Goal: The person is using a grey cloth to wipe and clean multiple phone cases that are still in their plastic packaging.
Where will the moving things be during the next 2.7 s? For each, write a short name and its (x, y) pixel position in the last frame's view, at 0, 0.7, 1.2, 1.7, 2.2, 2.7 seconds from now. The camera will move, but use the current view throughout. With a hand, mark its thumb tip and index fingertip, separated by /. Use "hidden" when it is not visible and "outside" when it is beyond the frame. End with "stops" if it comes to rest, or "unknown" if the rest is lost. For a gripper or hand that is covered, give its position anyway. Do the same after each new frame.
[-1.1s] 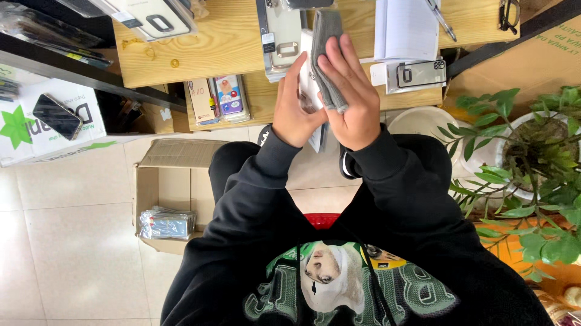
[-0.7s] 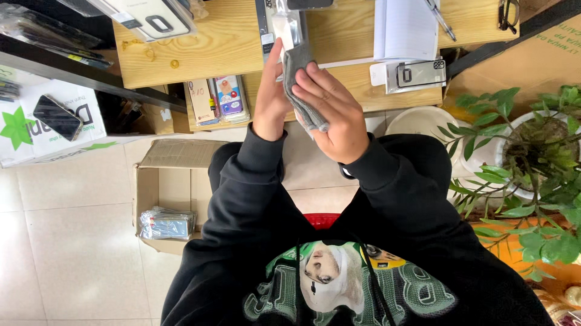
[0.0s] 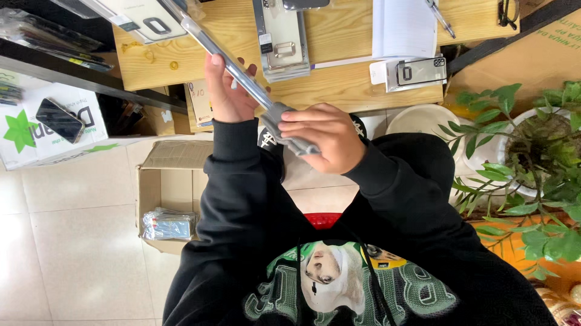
white packaged phone case: (231, 65) (308, 79) (288, 71) (243, 72) (302, 78) (311, 79)
grey cloth: (287, 129) (347, 77) (318, 98) (291, 127) (345, 84) (355, 78)
left hand: (215, 63)/(217, 46) (330, 98)/(284, 53) (293, 85)/(264, 45) (227, 61)/(219, 48) (318, 90)/(280, 48) (337, 103)/(290, 52)
right hand: (292, 142)/(281, 132) (335, 76)/(335, 54) (306, 96)/(306, 82) (297, 128)/(278, 117) (340, 68)/(342, 79) (338, 66)/(349, 67)

